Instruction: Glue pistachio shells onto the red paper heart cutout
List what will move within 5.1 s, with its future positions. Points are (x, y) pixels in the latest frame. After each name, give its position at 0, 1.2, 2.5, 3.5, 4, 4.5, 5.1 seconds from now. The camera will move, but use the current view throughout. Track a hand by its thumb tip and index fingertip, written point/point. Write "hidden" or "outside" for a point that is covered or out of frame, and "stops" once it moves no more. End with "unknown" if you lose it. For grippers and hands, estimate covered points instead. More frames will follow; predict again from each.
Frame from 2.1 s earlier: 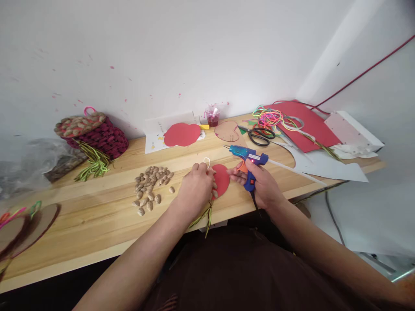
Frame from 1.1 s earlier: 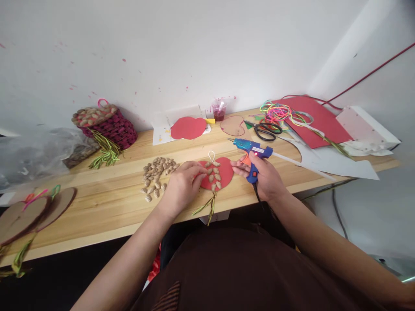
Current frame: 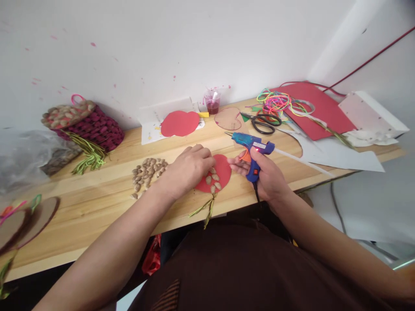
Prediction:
blue hot glue gun: (254, 147) (255, 146) (258, 146) (253, 191) (255, 196) (258, 194) (258, 193)
pistachio shell: (213, 170) hidden hidden (187, 182) (188, 187) (191, 187) (192, 185)
left hand: (212, 167)/(210, 170) (215, 174)/(212, 174) (216, 169)/(211, 171) (184, 185)/(189, 179) (185, 191)/(189, 185) (187, 191)/(191, 185) (188, 191)/(192, 185)
right hand: (251, 145)/(243, 156) (251, 144)/(243, 156) (254, 145)/(246, 155) (242, 202)/(234, 216) (243, 209)/(240, 225) (248, 209)/(241, 222) (245, 206)/(241, 222)

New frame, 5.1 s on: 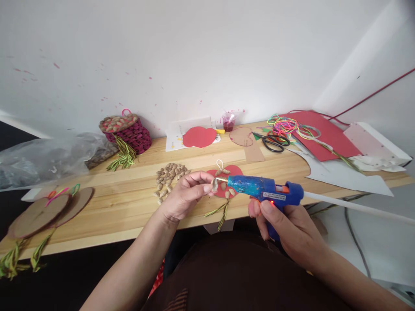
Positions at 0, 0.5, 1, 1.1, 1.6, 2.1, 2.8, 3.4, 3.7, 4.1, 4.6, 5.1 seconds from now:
blue hot glue gun: (270, 193) (270, 192) (269, 192) (269, 192) (270, 193) (269, 193) (271, 196) (268, 201) (267, 200) (266, 200) (267, 197) (268, 197)
right hand: (261, 201)/(255, 218) (261, 202)/(254, 217) (259, 201)/(256, 217) (260, 201)/(257, 217) (260, 201)/(256, 220) (259, 201)/(255, 218) (263, 205)/(256, 218) (259, 211)/(255, 224) (258, 209)/(256, 227) (257, 207)/(258, 226) stops

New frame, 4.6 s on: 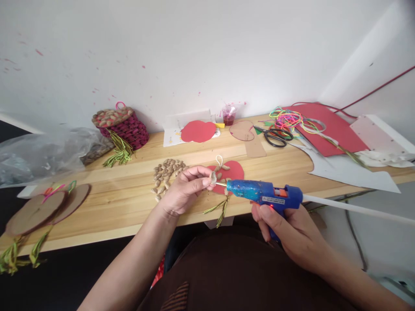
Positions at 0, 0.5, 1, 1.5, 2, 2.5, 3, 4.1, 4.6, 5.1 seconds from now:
blue hot glue gun: (268, 196) (270, 195) (270, 194) (271, 187) (270, 164) (266, 159) stops
pistachio shell: (213, 178) (213, 177) (214, 177) (214, 174) (227, 168) hidden hidden hidden hidden (227, 173)
left hand: (212, 180)/(212, 177) (212, 180)/(212, 176) (213, 179)/(213, 176) (213, 176)/(212, 174) (226, 171)/(227, 172) (231, 173)/(223, 174) (232, 171)/(223, 175) (230, 172)/(222, 175) (228, 170)/(222, 176) (222, 167)/(223, 171)
right hand: (259, 205)/(259, 225) (260, 205)/(262, 225) (260, 203)/(258, 219) (263, 194)/(256, 209) (269, 161)/(257, 170) (263, 158)/(253, 164) stops

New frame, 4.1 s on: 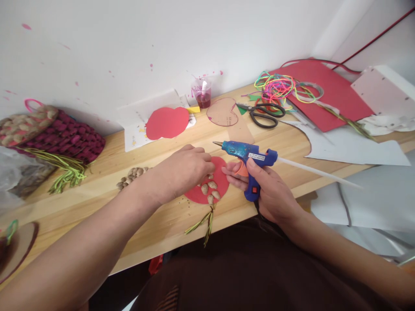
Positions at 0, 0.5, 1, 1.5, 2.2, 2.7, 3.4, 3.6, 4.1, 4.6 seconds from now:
left hand: (212, 175)/(202, 180) (209, 172)/(203, 181) (199, 173)/(202, 175) (208, 174)/(211, 175) (206, 172)/(209, 175) (208, 173)/(205, 179) (209, 175)/(207, 179) (201, 170)/(207, 170) (197, 179)/(195, 180) (196, 180)/(194, 180)

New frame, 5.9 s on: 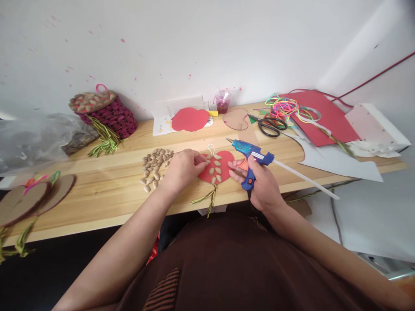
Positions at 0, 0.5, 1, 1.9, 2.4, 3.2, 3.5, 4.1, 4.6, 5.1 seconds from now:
blue hot glue gun: (254, 155) (257, 172) (256, 185) (256, 186) (256, 185) (256, 183) (255, 182) (253, 190) stops
pistachio shell: (208, 162) (196, 166) (197, 176) (198, 177) (198, 177) (196, 175) (197, 175) (194, 170) stops
left hand: (206, 163)/(205, 164) (197, 168)/(194, 174) (196, 178)/(196, 181) (197, 178)/(198, 178) (196, 180)/(198, 179) (195, 178)/(197, 177) (195, 177)/(196, 177) (192, 172)/(192, 175) (195, 173)/(195, 176) (195, 173)/(195, 174)
right hand: (249, 153)/(242, 162) (249, 180)/(238, 192) (246, 197)/(239, 208) (245, 197)/(240, 211) (247, 196)/(240, 207) (245, 194)/(241, 209) (247, 194)/(241, 208) (243, 199)/(242, 212) (241, 202)/(241, 219) (241, 200)/(239, 215)

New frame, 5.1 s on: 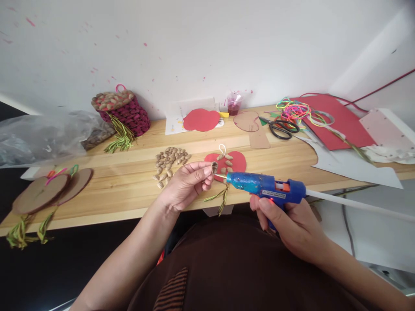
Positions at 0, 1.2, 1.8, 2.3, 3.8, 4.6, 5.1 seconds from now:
blue hot glue gun: (270, 190) (272, 187) (273, 184) (274, 146) (258, 144) stops
pistachio shell: (215, 168) (216, 168) (215, 165) (221, 162) stops
left hand: (213, 170)/(211, 171) (215, 170)/(213, 171) (215, 167)/(212, 171) (221, 163)/(216, 166) (218, 162)/(217, 165) (218, 159)/(219, 161) (219, 160)/(221, 159)
right hand: (259, 198)/(256, 213) (262, 197)/(256, 208) (262, 193)/(267, 213) (271, 144)/(260, 156) (255, 142)/(247, 150) stops

